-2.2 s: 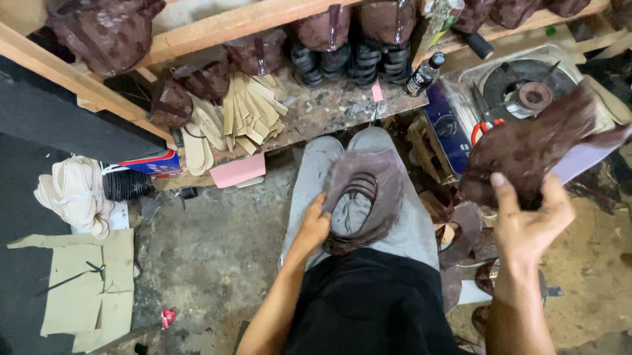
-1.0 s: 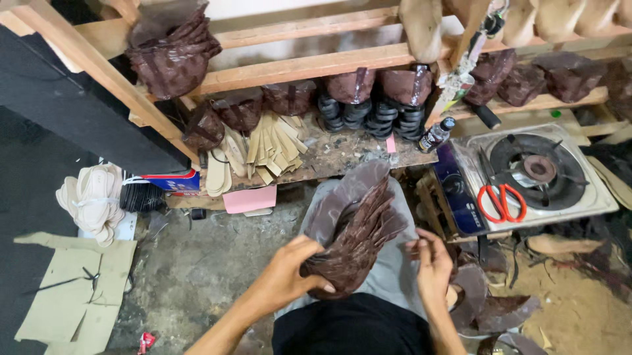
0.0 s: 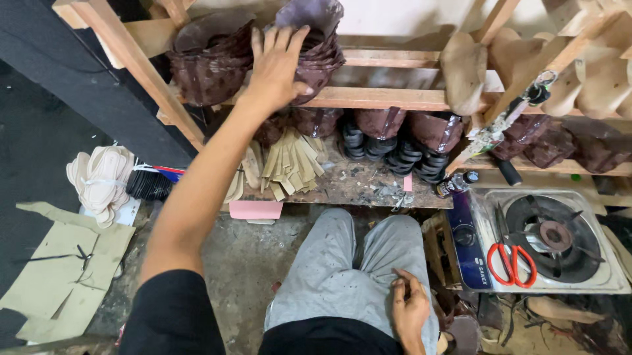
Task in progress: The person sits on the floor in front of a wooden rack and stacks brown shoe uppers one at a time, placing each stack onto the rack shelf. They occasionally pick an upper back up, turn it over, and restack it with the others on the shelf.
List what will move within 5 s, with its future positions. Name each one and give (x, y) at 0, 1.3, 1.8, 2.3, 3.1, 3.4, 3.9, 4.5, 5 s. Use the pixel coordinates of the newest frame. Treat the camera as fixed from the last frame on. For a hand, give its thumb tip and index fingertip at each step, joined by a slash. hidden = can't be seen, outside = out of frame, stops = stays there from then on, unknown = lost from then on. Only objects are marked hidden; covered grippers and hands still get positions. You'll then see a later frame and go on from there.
stack of brown shoe uppers: (311, 54) (296, 75) stops
brown shoe upper: hidden (217, 136) (211, 167) (229, 159) (204, 173) (220, 197) (245, 178) (292, 192) (293, 180)
brown shoe upper: (273, 126) (251, 124) (255, 131) hidden hidden hidden hidden hidden hidden
brown shoe upper: (317, 121) (317, 121) (317, 121) (317, 121) (317, 121) (306, 123) (301, 145) hidden hidden
left hand: (310, 88)/(305, 35) (205, 138)/(212, 135) (209, 180)/(216, 169) (220, 175)/(226, 164) (176, 209)/(179, 185) (198, 224)/(208, 208) (240, 217)/(246, 199) (252, 205)/(268, 184) (245, 192)/(261, 172)
right hand: (400, 281)/(399, 270) (248, 131)/(247, 95) (266, 141)/(263, 137) (271, 153)/(267, 152) (260, 179)/(252, 162) (306, 130)/(309, 101) (304, 158)/(307, 153) (385, 129)/(402, 112) (368, 131)/(402, 112)

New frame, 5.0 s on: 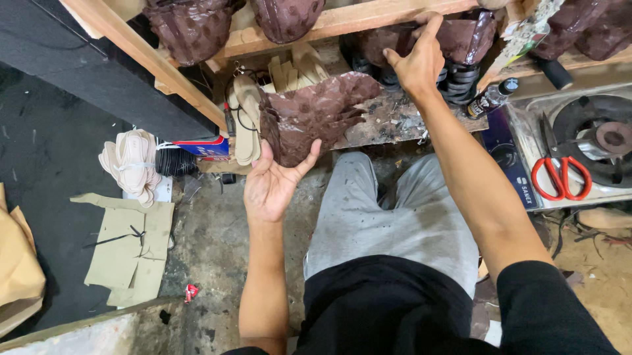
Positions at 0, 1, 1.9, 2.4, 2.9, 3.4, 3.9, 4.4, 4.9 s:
brown shoe upper: (308, 120) (338, 108) (348, 151) (372, 64) outside outside stops
left hand: (261, 142)/(272, 117) (323, 160)/(324, 139) (328, 176)/(337, 161) (317, 103)/(338, 77) outside (403, 116)/(405, 104) (420, 167)/(428, 157) (457, 165)/(429, 128) (442, 169)/(409, 134)
right hand: (383, 50)/(421, 16) (384, 144)/(378, 141) (404, 149)/(416, 104) (451, 157)/(488, 128) (474, 199)/(499, 177) (448, 190)/(452, 180) (515, 174)/(516, 157) (423, 199)/(446, 161) (409, 205)/(408, 179)

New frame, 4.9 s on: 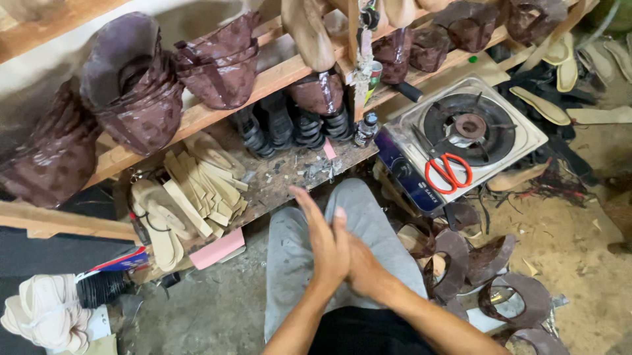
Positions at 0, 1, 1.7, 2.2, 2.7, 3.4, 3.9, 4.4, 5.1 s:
brown shoe upper: (317, 92) (311, 96) (290, 168) (331, 199) (350, 192) (389, 188) (400, 195) (351, 237) (331, 224)
brown shoe upper: (392, 54) (392, 54) (392, 54) (392, 54) (408, 53) (427, 102) (450, 142) (440, 136) (375, 189)
left hand: (339, 213)/(301, 191) (355, 250)/(357, 228) (281, 196)/(285, 176) (303, 212)/(320, 196) (328, 202)/(345, 187) (366, 204)/(382, 194) (369, 214)/(386, 206) (326, 262)/(331, 245) (305, 242)/(322, 221)
right hand: (331, 252)/(320, 228) (323, 97)/(315, 76) (371, 93)/(371, 77) (391, 34)/(420, 5) (421, 53)/(425, 40) (422, 189)/(423, 175) (419, 130)/(433, 125) (428, 127)/(437, 106) (384, 225)/(383, 214)

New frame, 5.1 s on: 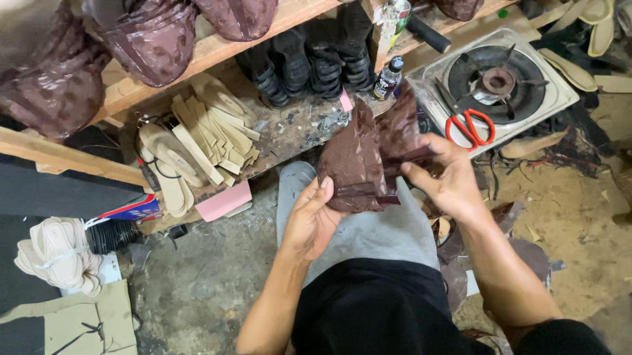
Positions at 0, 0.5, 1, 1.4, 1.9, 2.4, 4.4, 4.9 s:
brown shoe upper: (354, 166) (347, 175) (329, 84) outside outside outside stops
left hand: (328, 180)/(344, 161) (325, 186)/(340, 171) (261, 133)/(283, 106) outside outside outside unknown
right hand: (407, 169)/(408, 158) (384, 180)/(368, 177) (402, 189)/(399, 180) (390, 191)/(386, 182) (390, 191)/(387, 182) (390, 192)/(387, 182) outside outside

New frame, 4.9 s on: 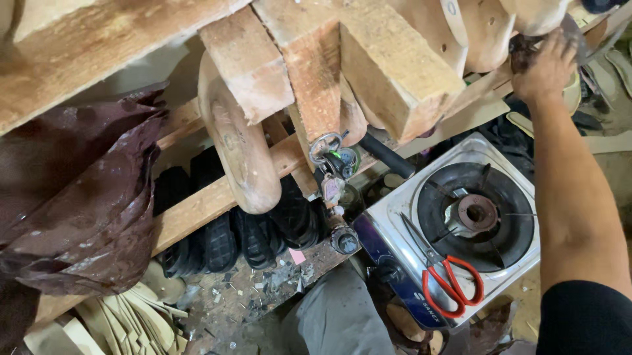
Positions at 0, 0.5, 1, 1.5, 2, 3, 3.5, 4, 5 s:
brown shoe upper: (84, 232) (84, 232) (84, 232) (84, 232) (84, 232) (84, 232) (84, 232) (90, 205) (59, 236)
brown shoe upper: (74, 148) (74, 148) (74, 148) (74, 148) (74, 148) (74, 148) (59, 145) hidden hidden
brown shoe upper: (417, 120) (417, 120) (413, 118) outside outside outside outside outside outside
brown shoe upper: (541, 47) (520, 46) hidden hidden hidden hidden hidden hidden hidden
right hand: (506, 65)/(558, 8) (446, 30)/(471, 2) (412, 142)/(410, 110) outside/(479, 345) outside outside outside outside outside

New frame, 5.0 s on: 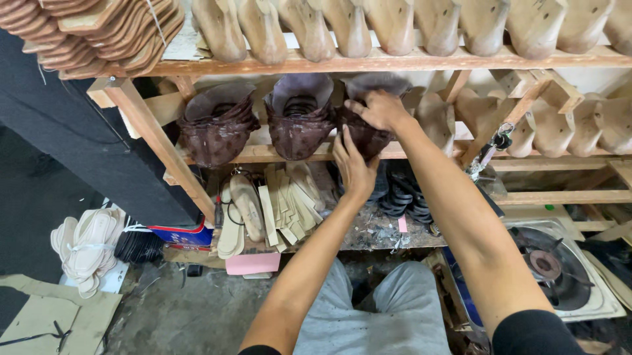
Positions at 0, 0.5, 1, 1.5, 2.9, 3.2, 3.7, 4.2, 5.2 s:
stack of brown shoe uppers: (299, 116) (299, 116) (299, 116) (299, 116) (299, 116) (299, 116) (299, 116) (278, 112) (268, 113)
stack of brown shoe uppers: (217, 125) (217, 125) (217, 125) (217, 125) (217, 125) (217, 125) (215, 122) (208, 115) (203, 122)
brown shoe upper: (369, 128) (369, 132) (375, 132) (371, 133) (374, 136) (374, 136) (374, 136) (374, 136) (332, 126)
left hand: (379, 150)/(339, 116) (377, 164)/(344, 127) (380, 164)/(352, 128) (373, 166)/(347, 134) (377, 248)/(361, 198) (396, 259)/(390, 208) (259, 151)/(238, 91) (217, 151)/(199, 107) (317, 331)/(313, 300)
right hand: (338, 96)/(349, 92) (348, 99)/(356, 105) (354, 109)/(365, 97) (356, 108)/(371, 83) outside/(403, 295) (419, 350)/(421, 281) (311, 184)/(324, 125) (255, 163)/(242, 108) (319, 132)/(304, 75)

